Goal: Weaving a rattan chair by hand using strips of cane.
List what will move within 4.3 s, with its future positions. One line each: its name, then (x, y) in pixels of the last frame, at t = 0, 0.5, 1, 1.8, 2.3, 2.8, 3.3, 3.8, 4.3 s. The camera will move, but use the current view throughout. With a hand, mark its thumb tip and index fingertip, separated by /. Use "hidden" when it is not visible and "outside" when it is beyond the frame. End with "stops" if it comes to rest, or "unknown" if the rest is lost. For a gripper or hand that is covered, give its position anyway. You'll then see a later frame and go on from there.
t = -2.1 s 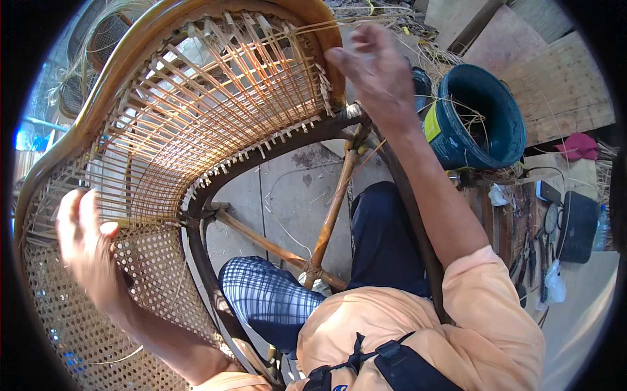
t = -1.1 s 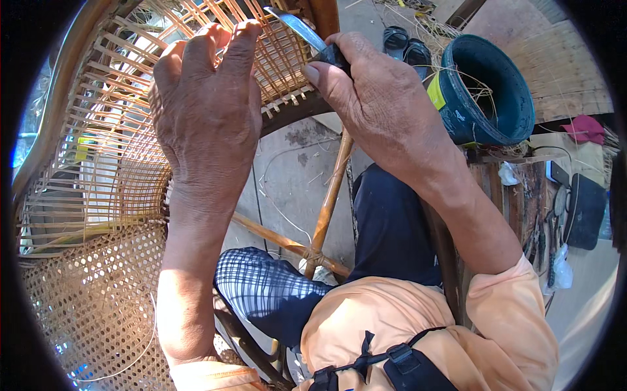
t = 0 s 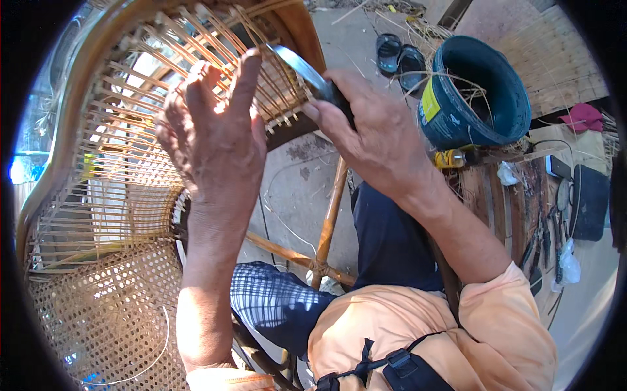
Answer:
dark-handled knife: (321, 86) (323, 92) (312, 90) (302, 129) (301, 104) (274, 226) (281, 242) (279, 245) (276, 241)
left hand: (242, 119)/(253, 57) (260, 114)/(257, 55) (281, 116)/(258, 71) (269, 113)/(258, 66) (273, 112)/(259, 74) (267, 204)/(281, 204) (273, 213)/(289, 212) (274, 215)/(286, 211) (270, 213)/(278, 210)
right hand: (317, 110)/(332, 94) (320, 121)/(335, 97) (315, 106)/(318, 113) (297, 102)/(285, 127) (308, 124)/(308, 124) (364, 233)/(365, 215) (551, 252)/(550, 251) (551, 278)/(551, 278) (545, 288)/(543, 291)

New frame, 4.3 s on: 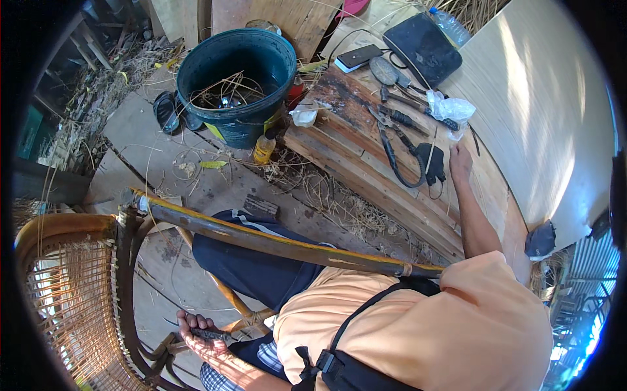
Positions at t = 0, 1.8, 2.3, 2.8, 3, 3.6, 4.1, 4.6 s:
dark-handled knife: (201, 332) (212, 328) (113, 333) (215, 342) (212, 298) (252, 190) (158, 294) (168, 324)
long thin cane strip: hidden hidden (273, 242) (193, 164) (157, 217) (218, 135) (180, 146) (171, 120)
left hand: (179, 319)/(181, 312) (186, 316)/(194, 311) (45, 308)/(37, 225) (214, 341)/(218, 335) (202, 263)/(214, 262) (264, 177)/(249, 201) (161, 285)/(170, 280) (158, 314)/(155, 305)

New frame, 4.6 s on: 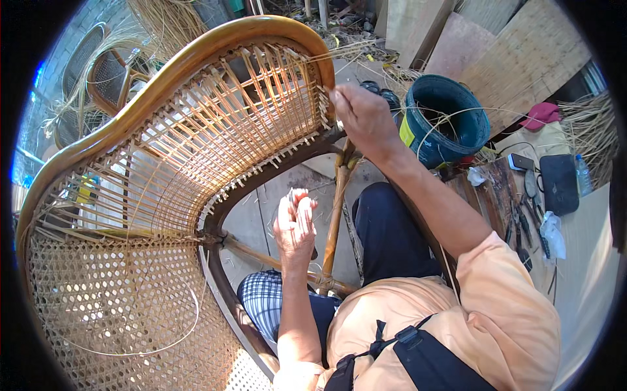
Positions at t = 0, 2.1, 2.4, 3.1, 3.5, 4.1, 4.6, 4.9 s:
dark-handled knife: (299, 213) (295, 137) (285, 115) (265, 123) (239, 144) (317, 102) (298, 116) (300, 117)
long pale cane strip: (178, 342) (156, 353) (134, 322) (116, 301) (110, 323) (161, 337) (182, 327) (182, 323)
long thin cane strip: (456, 112) (436, 120) stops
left hand: (304, 199)/(304, 193) (180, 188)/(153, 177) (168, 169)/(159, 183) (186, 186)/(185, 183) (142, 264)/(145, 215) (225, 136)/(231, 111) (230, 136)/(239, 107) (229, 134)/(238, 108)
right hand: (334, 102)/(338, 103) (311, 161)/(320, 159) (293, 147)/(294, 129) (280, 153)/(279, 133) (262, 166)/(259, 148) (334, 133)/(331, 109) (316, 142)/(317, 123) (319, 145)/(319, 124)

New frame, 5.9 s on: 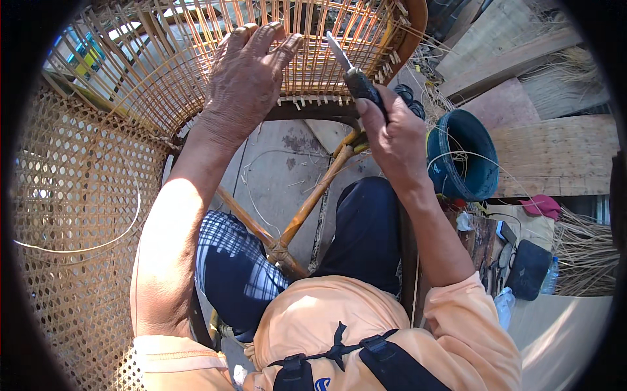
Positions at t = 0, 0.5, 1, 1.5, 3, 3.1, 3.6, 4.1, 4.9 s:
dark-handled knife: (354, 75) (406, 71) (364, 81) (403, 78) (323, 32) (285, 67) (312, 38) (343, 36) (279, 43)
long pale cane strip: (100, 246) (102, 248) (97, 248) (92, 253) (95, 232) (100, 238) (99, 236) (114, 194) (102, 162)
left hand: (274, 60)/(302, 35) (274, 61)/(298, 38) (266, 64)/(302, 39) (295, 70)/(312, 49) (213, 64)/(228, 37) (217, 63)/(230, 37) (214, 62)/(225, 39) (204, 70)/(204, 57) (181, 66)/(176, 64)
right hand: (372, 102)/(381, 92) (400, 109)/(408, 98) (380, 112)/(387, 100) (410, 114)/(413, 106) (322, 78)/(331, 77) (319, 84)/(328, 82) (306, 83)/(317, 74) (351, 73)/(351, 75) (310, 64)/(307, 61)

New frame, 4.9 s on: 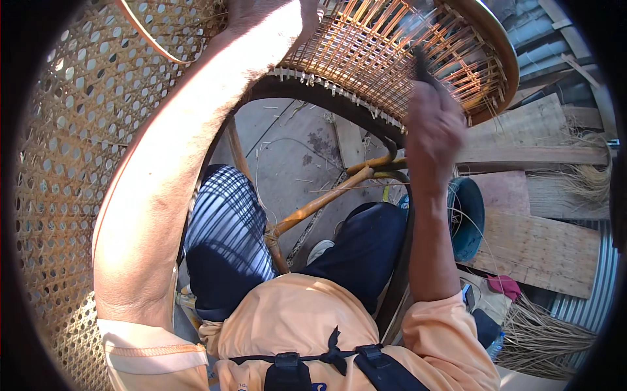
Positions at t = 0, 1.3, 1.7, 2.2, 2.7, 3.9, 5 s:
dark-handled knife: (419, 61) (365, 95) (251, 186) (234, 186) (295, 6) (263, 5) (293, 4)
long pale cane strip: (157, 47) (41, 179) (133, 136) (152, 63) outside (188, 53) (189, 58)
left hand: (310, 12)/(300, 7) (287, 50)/(279, 51) (250, 158)/(270, 145) (262, 173)/(273, 173) (309, 9)/(314, 13) outside/(295, 10) (307, 6)/(301, 2)
right hand: (437, 93)/(427, 87) (372, 128)/(376, 121) (259, 222)/(255, 181) (250, 48)/(241, 27) (344, 20)/(345, 18) (357, 20)/(360, 24) (354, 21)/(354, 24)

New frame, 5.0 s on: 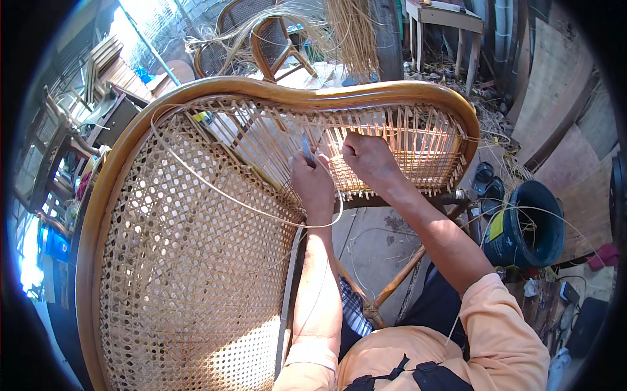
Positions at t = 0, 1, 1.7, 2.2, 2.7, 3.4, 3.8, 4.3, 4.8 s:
dark-handled knife: (309, 156) (306, 156) (307, 162) (295, 165) (292, 165) (291, 165) (289, 165) (296, 167) (284, 163)
long pale cane strip: (269, 216) (271, 208) (266, 215) (251, 236) (258, 231) (267, 221) (262, 230) (267, 230) (268, 225)
left hand: (317, 153)/(312, 151) (314, 153)/(308, 157) (311, 156)/(303, 154) (304, 157)/(300, 161) (299, 159)/(293, 162) (298, 164)/(289, 163) (296, 165)/(289, 165) (298, 166)/(283, 159) (291, 164)/(285, 163)
right hand: (347, 148)/(349, 149) (342, 148)/(346, 148) (331, 146)/(334, 146) (328, 151)/(326, 149) (327, 147)/(329, 148) (329, 147)/(331, 144) (322, 146)/(323, 142) (322, 150)/(326, 145) (329, 147)/(330, 144)

